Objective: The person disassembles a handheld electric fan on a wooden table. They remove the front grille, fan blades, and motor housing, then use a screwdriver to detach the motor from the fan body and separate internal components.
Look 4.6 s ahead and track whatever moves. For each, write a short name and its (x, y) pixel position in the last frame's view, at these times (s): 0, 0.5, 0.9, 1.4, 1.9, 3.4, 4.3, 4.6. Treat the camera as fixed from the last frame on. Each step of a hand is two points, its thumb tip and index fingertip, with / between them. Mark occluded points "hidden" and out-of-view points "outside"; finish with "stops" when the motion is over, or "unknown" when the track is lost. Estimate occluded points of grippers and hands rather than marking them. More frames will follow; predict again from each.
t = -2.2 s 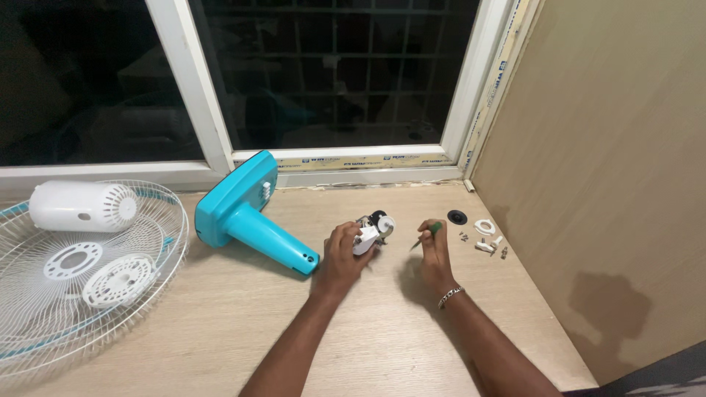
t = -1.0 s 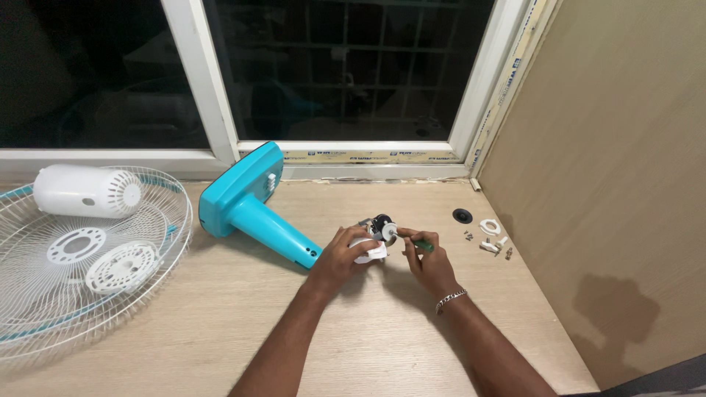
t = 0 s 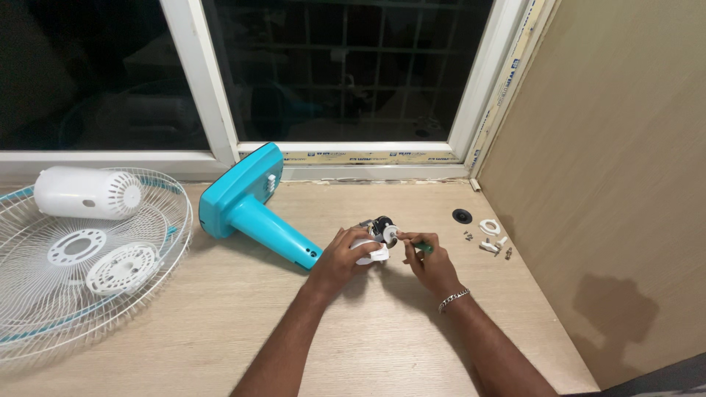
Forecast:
green-handled screwdriver: (416, 245) (418, 244) (419, 244) (412, 242) (406, 241) (404, 242) stops
right hand: (406, 244)/(418, 239) (408, 243)/(420, 238) (408, 243)/(419, 238) (402, 246)/(407, 235) (403, 243)/(404, 227) (404, 252)/(403, 239) (401, 246)/(404, 239) (400, 251)/(397, 239)

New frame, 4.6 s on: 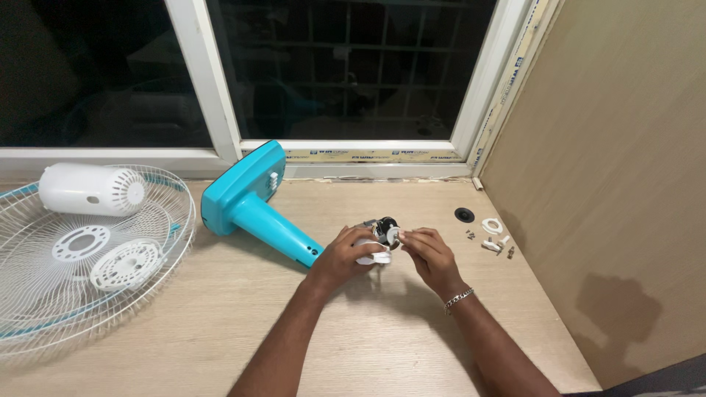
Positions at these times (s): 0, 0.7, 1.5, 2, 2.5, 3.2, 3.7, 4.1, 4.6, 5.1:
green-handled screwdriver: (402, 241) (403, 243) (401, 244) (426, 237) (423, 241) (421, 243) (419, 244) (413, 243) stops
right hand: (402, 249)/(399, 237) (400, 251)/(400, 235) (396, 252)/(397, 242) (421, 236)/(428, 231) (417, 241)/(421, 235) (412, 246)/(419, 237) (411, 247)/(417, 239) (406, 249)/(410, 228) (407, 247)/(410, 239) (409, 252)/(413, 243)

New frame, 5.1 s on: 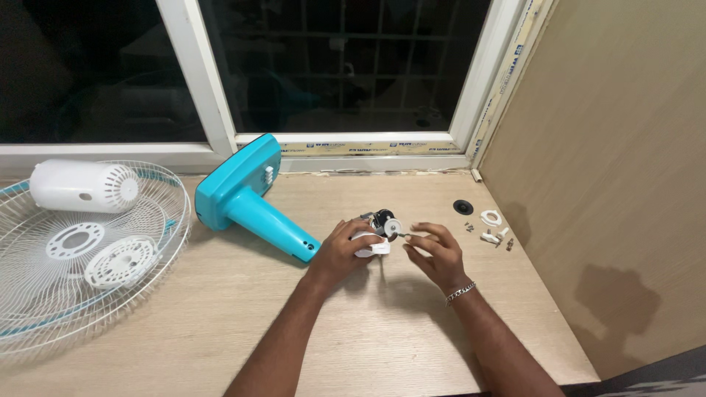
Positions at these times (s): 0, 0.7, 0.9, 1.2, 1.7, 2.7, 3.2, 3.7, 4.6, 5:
green-handled screwdriver: (408, 236) (411, 235) (408, 238) (409, 236) (408, 237) (406, 240) (415, 238) (449, 225) (469, 226) (441, 235)
right hand: (407, 245)/(411, 236) (412, 240)/(416, 228) (410, 247)/(413, 238) (414, 241)/(415, 232) (415, 244)/(413, 234) (401, 243)/(400, 233) (403, 239)/(406, 231) (433, 222)/(433, 216) (463, 228)/(461, 220) (426, 243)/(424, 231)

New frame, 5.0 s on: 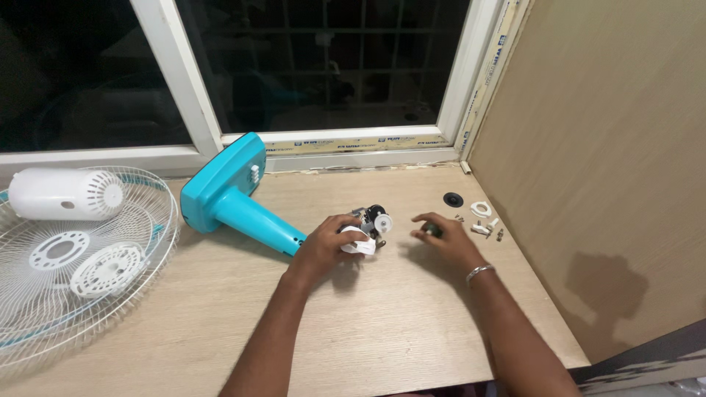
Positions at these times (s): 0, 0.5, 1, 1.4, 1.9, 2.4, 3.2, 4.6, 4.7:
green-handled screwdriver: (431, 228) (405, 240) (407, 236) (416, 230) (425, 222) (398, 238) (389, 237) (387, 219) (381, 227)
left hand: (355, 257)/(366, 241) (352, 262)/(365, 245) (337, 254)/(350, 244) (324, 248)/(339, 240) (336, 246)/(341, 229) (378, 261)/(374, 215) (348, 239)/(356, 206) (337, 236)/(346, 209) (338, 236)/(342, 208)
right hand: (416, 237)/(414, 225) (390, 254)/(392, 211) (394, 241)/(392, 225) (402, 231)/(402, 226) (422, 227)/(408, 221) (380, 249)/(391, 216) (370, 245)/(378, 217) (382, 220)/(388, 214) (373, 228)/(383, 219)

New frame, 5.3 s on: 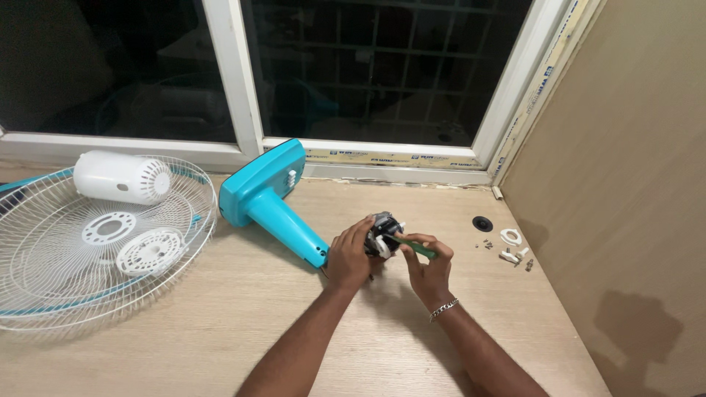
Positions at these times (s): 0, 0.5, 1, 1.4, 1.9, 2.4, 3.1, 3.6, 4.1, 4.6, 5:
green-handled screwdriver: (415, 246) (408, 248) (406, 248) (399, 243) (396, 243) (400, 245) (391, 242) (395, 245) (396, 243) (390, 240) (395, 247)
right hand: (402, 246)/(426, 243) (394, 249)/(415, 245) (393, 247)/(412, 242) (395, 250)/(399, 234) (398, 251)/(398, 237) (393, 260)/(401, 245) (390, 257)/(398, 249) (385, 263)/(394, 246) (398, 254)/(396, 240) (394, 252)/(395, 245) (390, 257)/(396, 250)

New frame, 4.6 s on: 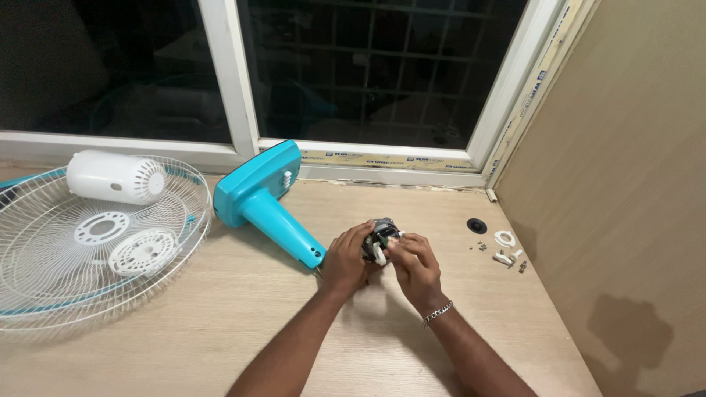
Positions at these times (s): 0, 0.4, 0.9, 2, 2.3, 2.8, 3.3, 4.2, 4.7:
left hand: (382, 262)/(372, 226) (375, 258)/(374, 227) (381, 261)/(377, 228) (374, 255)/(375, 227) (372, 255)/(378, 229) (363, 254)/(375, 228) (374, 260)/(375, 228) (374, 255)/(376, 227) (371, 255)/(375, 227)

